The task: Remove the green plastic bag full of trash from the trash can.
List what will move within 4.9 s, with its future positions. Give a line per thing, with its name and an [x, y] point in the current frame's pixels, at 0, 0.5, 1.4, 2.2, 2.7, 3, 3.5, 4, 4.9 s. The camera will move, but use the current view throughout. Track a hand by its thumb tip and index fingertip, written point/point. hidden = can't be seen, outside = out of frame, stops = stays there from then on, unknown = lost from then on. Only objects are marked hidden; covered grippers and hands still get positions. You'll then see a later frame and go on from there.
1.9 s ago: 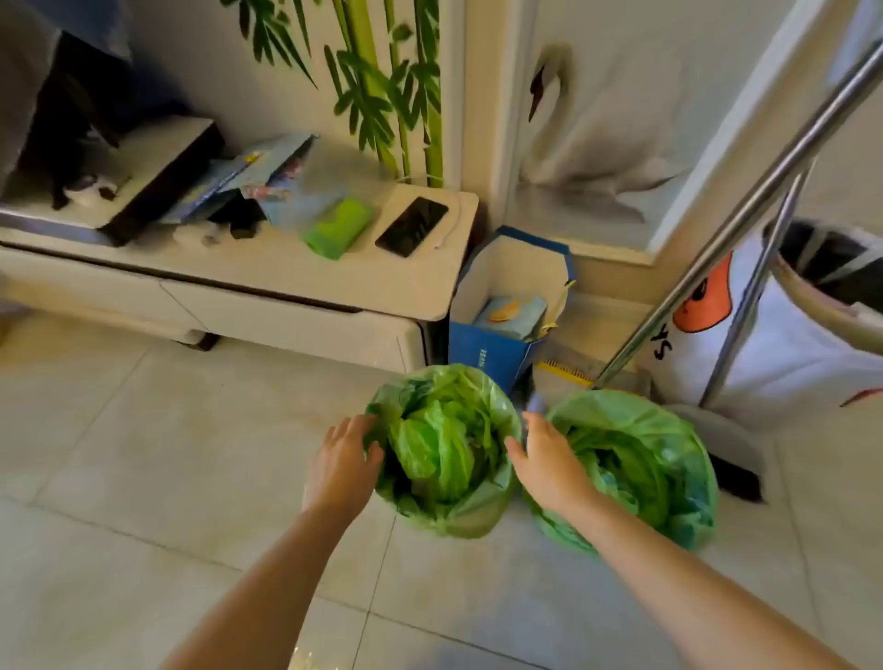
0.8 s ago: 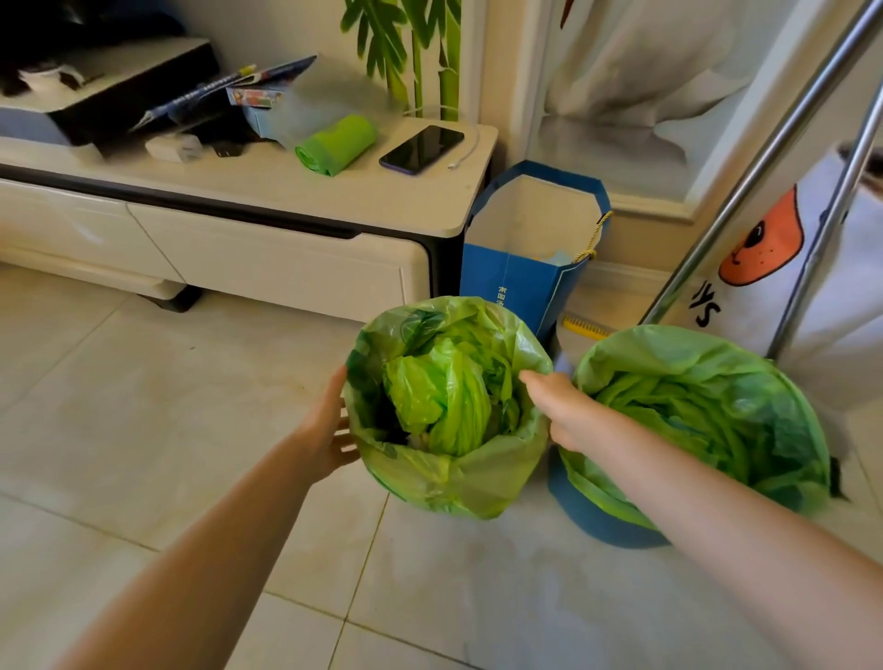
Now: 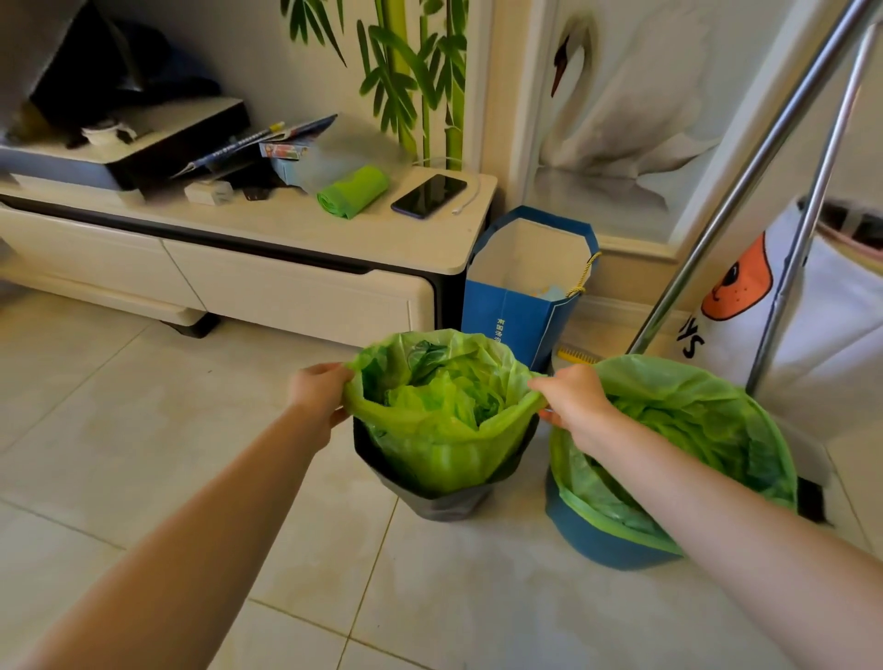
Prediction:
green drawstring trash bag: [443, 410] [438, 401] [437, 410] [448, 336] [458, 297] [507, 458] outside [410, 610] [421, 580]
left hand: [350, 374]/[352, 368] [302, 367]/[310, 370] [315, 422]/[308, 435] [312, 232]/[330, 234] [189, 21]/[230, 16] outside [294, 374]/[308, 399] [303, 499]/[294, 519] [297, 467]/[300, 458]
right hand: [529, 383]/[539, 383] [556, 365]/[546, 368] [577, 378]/[559, 385] [589, 201]/[568, 190] outside unknown

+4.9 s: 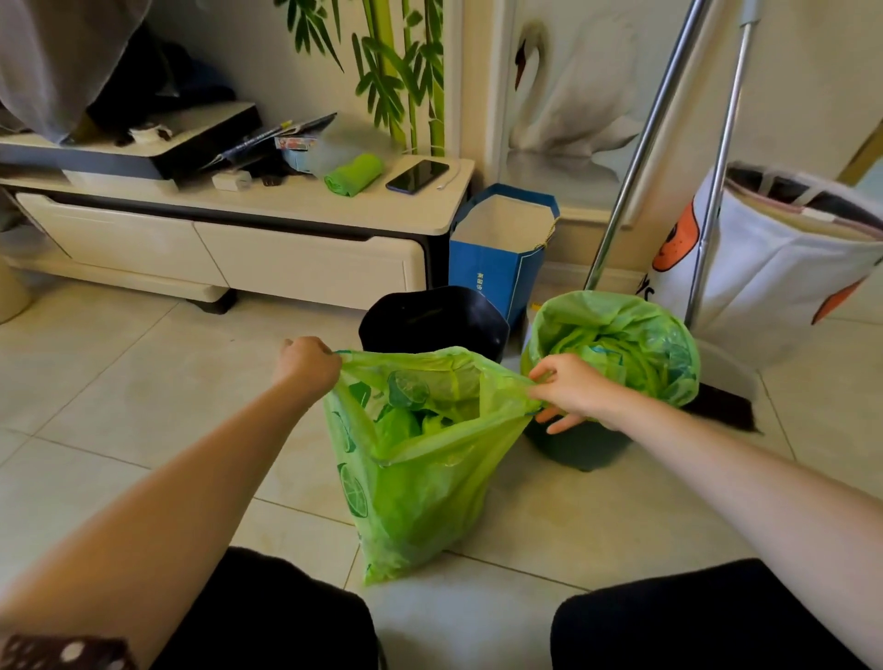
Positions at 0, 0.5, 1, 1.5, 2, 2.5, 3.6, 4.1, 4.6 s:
green drawstring trash bag: [421, 453] [425, 480] stops
green drawstring trash bag: [614, 352] [614, 352] [612, 356] [601, 364] [608, 346] [637, 285] [771, 359] [652, 470] [619, 495]
left hand: [326, 359]/[327, 358] [448, 342]/[452, 332] [531, 358]/[525, 357] [522, 350]/[524, 370] [535, 304]/[537, 310] [547, 207]/[562, 209] [675, 98]/[690, 118] [567, 354]/[571, 371] [529, 444]/[502, 450]
right hand: [526, 390]/[527, 378] [610, 370]/[603, 376] [685, 352]/[685, 359] [682, 329]/[689, 339] [690, 288]/[697, 304] [770, 173]/[745, 179] outside [812, 359]/[812, 392] [736, 424]/[729, 404]

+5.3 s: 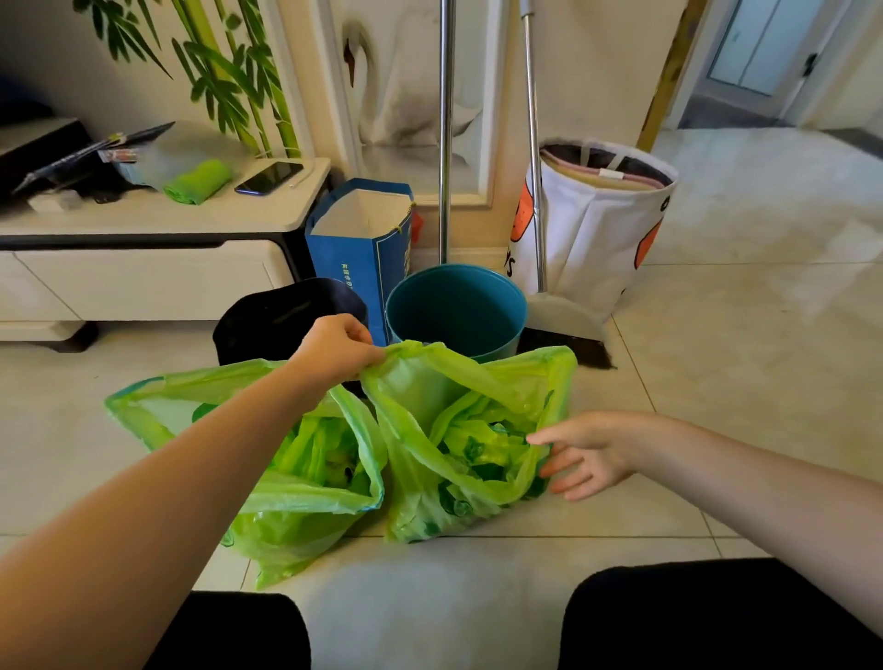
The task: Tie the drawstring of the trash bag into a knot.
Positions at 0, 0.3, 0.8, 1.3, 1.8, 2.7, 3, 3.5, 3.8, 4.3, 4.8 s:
green drawstring trash bag: [466, 439] [464, 443] [454, 448] [461, 434] [466, 431] [457, 450] [452, 467] [458, 471] [477, 483] [481, 510] [481, 510]
left hand: [378, 355]/[371, 350] [408, 361]/[405, 372] [439, 408]/[428, 406] [410, 324]/[409, 337] [396, 253]/[402, 273] [421, 217]/[444, 227] [457, 252]/[473, 253] [522, 379]/[517, 316] [541, 386]/[529, 394] [515, 421]/[504, 426] [494, 402]/[503, 406]
right hand: [526, 447]/[541, 459] [530, 423]/[536, 434] [512, 407]/[514, 404] [549, 359]/[556, 329] [571, 268]/[575, 249] [487, 237]/[477, 212] [467, 264]/[458, 245] [488, 252]/[479, 245] [505, 215]/[481, 213] [566, 189]/[547, 173] [576, 231]/[559, 221]

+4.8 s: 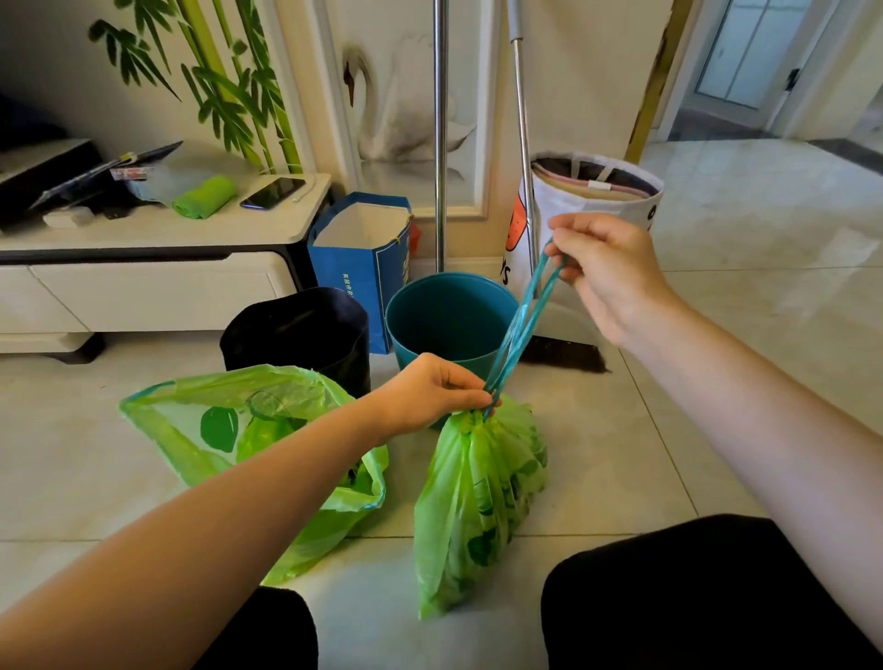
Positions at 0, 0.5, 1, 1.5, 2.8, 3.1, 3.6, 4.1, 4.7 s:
green drawstring trash bag: [476, 497] [465, 494] [458, 499] [456, 495] [459, 501] [457, 501] [452, 504] [456, 499] [458, 497]
left hand: [487, 397]/[496, 401] [464, 375]/[470, 379] [453, 374]/[459, 384] [449, 380]/[453, 391] [453, 399]/[460, 387] [447, 397]/[448, 385] [429, 386]/[429, 379] [446, 380]/[437, 375] [448, 385]/[440, 379]
right hand: [560, 237]/[543, 228] [470, 364]/[472, 370] [456, 405]/[451, 377] [463, 353]/[463, 363] [456, 403]/[443, 390] [446, 397]/[438, 390] [445, 392]/[439, 394] [452, 382]/[452, 383] [470, 389]/[464, 382]

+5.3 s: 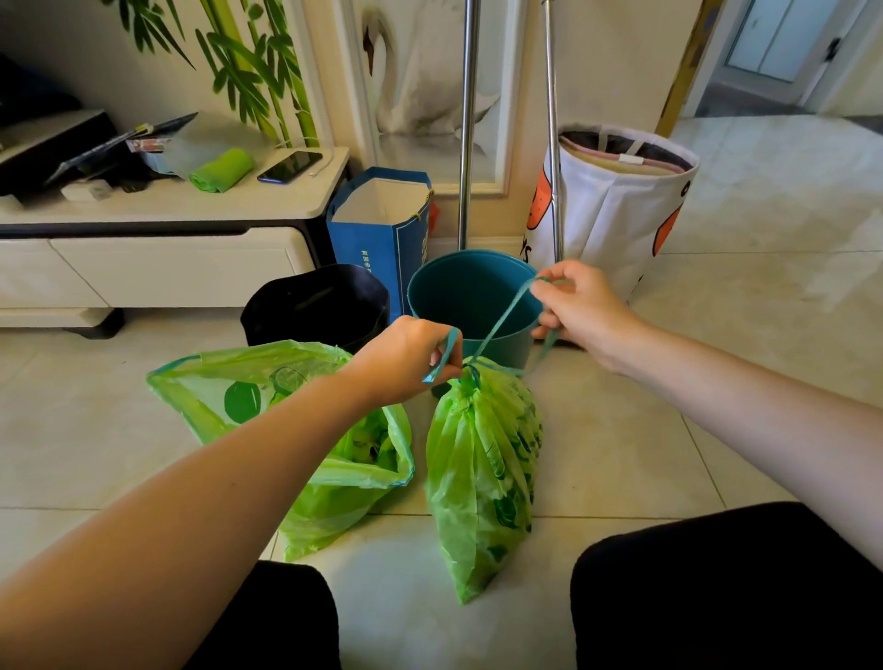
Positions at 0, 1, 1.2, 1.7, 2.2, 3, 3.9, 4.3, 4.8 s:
green drawstring trash bag: [324, 449] [324, 449] [324, 449] [307, 438] [315, 441] [311, 436] [310, 437] [302, 439] [282, 456]
left hand: [462, 370]/[454, 365] [385, 412]/[378, 417] [327, 381]/[330, 381] [191, 374]/[197, 353] [204, 380]/[182, 359] [207, 360]/[206, 368] [164, 304]/[171, 328] [137, 295]/[148, 317] [146, 230]/[154, 258]
right hand: [535, 287]/[533, 286] [576, 322]/[571, 326] [528, 297]/[529, 292] [344, 359]/[380, 372] [373, 423]/[391, 408] [367, 402]/[393, 360] [427, 384]/[420, 374] [447, 409]/[451, 412] [273, 277]/[257, 275]

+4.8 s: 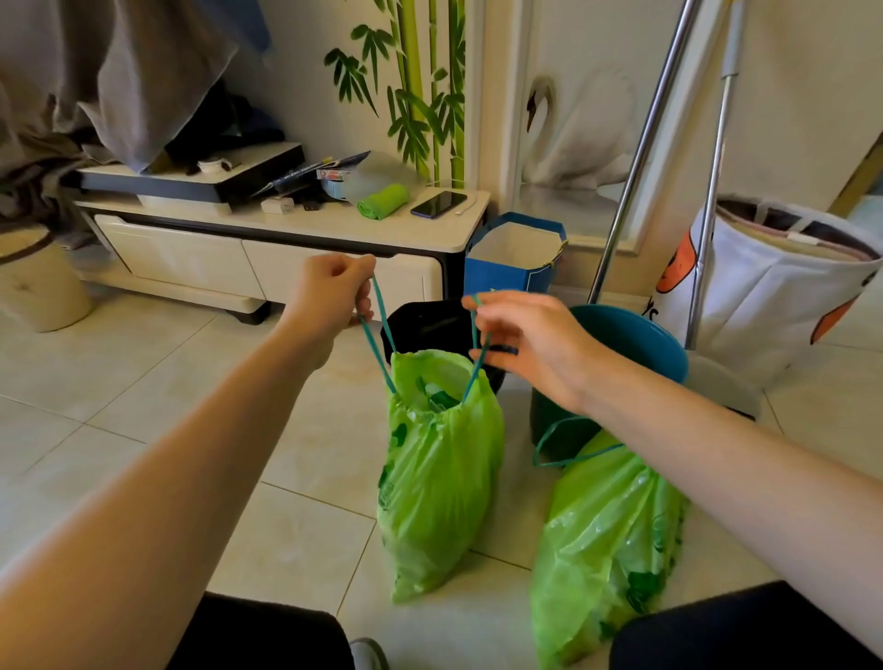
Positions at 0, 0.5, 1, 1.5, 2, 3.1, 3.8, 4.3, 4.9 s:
green drawstring trash bag: [439, 472] [485, 498] [466, 492] [472, 493] [487, 486] [497, 470] [492, 480] [466, 498] [473, 515]
left hand: [371, 255]/[373, 279] [404, 220]/[413, 232] [454, 267]/[480, 253] [470, 366]/[483, 311] [499, 349]/[504, 369] [503, 377]/[481, 383] [476, 358]/[469, 381] [434, 373]/[435, 390] [485, 418]/[487, 414]
right hand: [473, 312]/[458, 308] [494, 252]/[475, 235] [464, 267]/[475, 259] [453, 269]/[460, 258] [492, 189]/[484, 183] [481, 235]/[485, 234] [506, 215]/[508, 212] [520, 245]/[522, 247] [472, 255]/[471, 255]

